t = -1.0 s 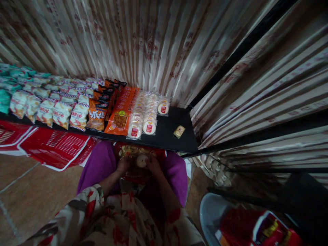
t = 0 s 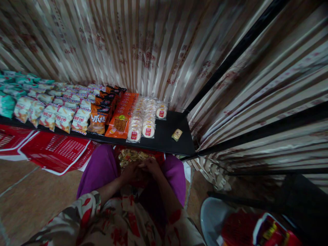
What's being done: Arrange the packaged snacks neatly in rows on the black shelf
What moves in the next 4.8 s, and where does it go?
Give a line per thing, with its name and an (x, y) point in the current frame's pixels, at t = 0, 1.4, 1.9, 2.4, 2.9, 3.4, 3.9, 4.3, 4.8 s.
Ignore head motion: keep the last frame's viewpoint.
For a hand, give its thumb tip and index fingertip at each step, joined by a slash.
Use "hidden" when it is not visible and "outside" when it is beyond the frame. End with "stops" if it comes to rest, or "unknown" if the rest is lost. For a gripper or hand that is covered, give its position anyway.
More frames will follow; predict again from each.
round rice cracker packet with red label: (140, 165) (143, 158) (147, 155) (151, 153) (155, 150) (158, 147) (162, 140) (166, 134) (166, 125)
right hand: (144, 160)/(144, 161) (147, 161)/(147, 159) (152, 157)/(151, 158) unknown

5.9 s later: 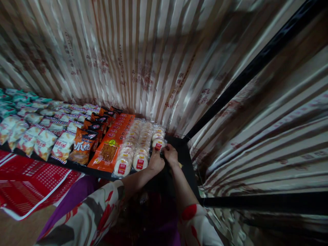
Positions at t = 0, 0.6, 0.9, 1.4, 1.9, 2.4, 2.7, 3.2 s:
left hand: (161, 160)/(160, 150) (159, 157)/(160, 148) (160, 157)/(160, 147) (160, 158)/(160, 148) (160, 158)/(160, 151) (162, 160)/(162, 154) (163, 162)/(162, 157) (159, 169)/(160, 167)
right hand: (165, 149)/(163, 146) (164, 146)/(162, 142) (164, 145)/(163, 142) (164, 145)/(163, 143) (164, 145)/(163, 143) (165, 145)/(165, 143) (166, 148)/(166, 145) (164, 156)/(162, 152)

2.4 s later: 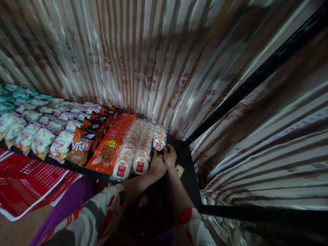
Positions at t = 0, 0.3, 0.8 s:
left hand: (163, 163)/(163, 157) (163, 165)/(163, 160) (160, 172)/(161, 171)
right hand: (166, 148)/(166, 145) (167, 150)/(167, 147) (165, 159)/(163, 155)

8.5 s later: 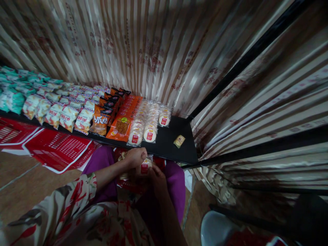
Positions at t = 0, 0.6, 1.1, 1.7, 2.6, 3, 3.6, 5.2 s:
round rice cracker packet with red label: (145, 166) (151, 162) (153, 160) (160, 152) (167, 138) (166, 134) (167, 128) (165, 123)
left hand: (144, 155)/(145, 157) (145, 157)/(145, 155) (144, 161)/(145, 161) (152, 152)/(154, 152) (163, 147)/(164, 140) (166, 145)/(166, 134) (168, 139)/(167, 131) (166, 137)/(166, 129)
right hand: (150, 168)/(147, 164) (155, 166)/(152, 161) (156, 164)/(155, 160) (164, 155)/(164, 152) (171, 142)/(170, 141) (171, 137)/(170, 137) (173, 131)/(172, 130) (169, 123)/(170, 121)

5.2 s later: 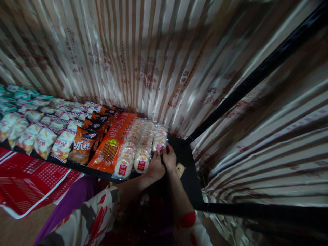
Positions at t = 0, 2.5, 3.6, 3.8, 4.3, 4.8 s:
left hand: (160, 166)/(160, 155) (111, 217)/(109, 215) (114, 214)/(113, 214) (113, 206)/(114, 208) (114, 201)/(116, 204) (117, 211)/(119, 205)
right hand: (164, 147)/(166, 144) (110, 218)/(107, 219) (116, 215)/(113, 206) (117, 215)/(114, 208) (119, 219)/(117, 216) (125, 219)/(124, 214)

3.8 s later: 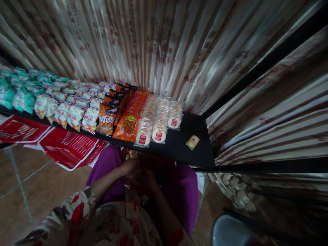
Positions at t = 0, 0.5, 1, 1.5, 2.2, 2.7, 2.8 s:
round rice cracker packet with red label: hidden (140, 173) (145, 174) (152, 168) (159, 167) (155, 169) (153, 168)
left hand: (137, 167)/(138, 169) (139, 163)/(140, 165) (143, 168)/(143, 165) (148, 167)/(145, 165) (153, 163)/(151, 161) (150, 157)/(153, 157) (150, 156)/(153, 156)
right hand: (140, 174)/(137, 170) (144, 175)/(142, 173) (150, 174)/(148, 172) (158, 170)/(155, 168) (163, 172)/(162, 169) (157, 178)/(157, 173) (157, 178)/(156, 174)

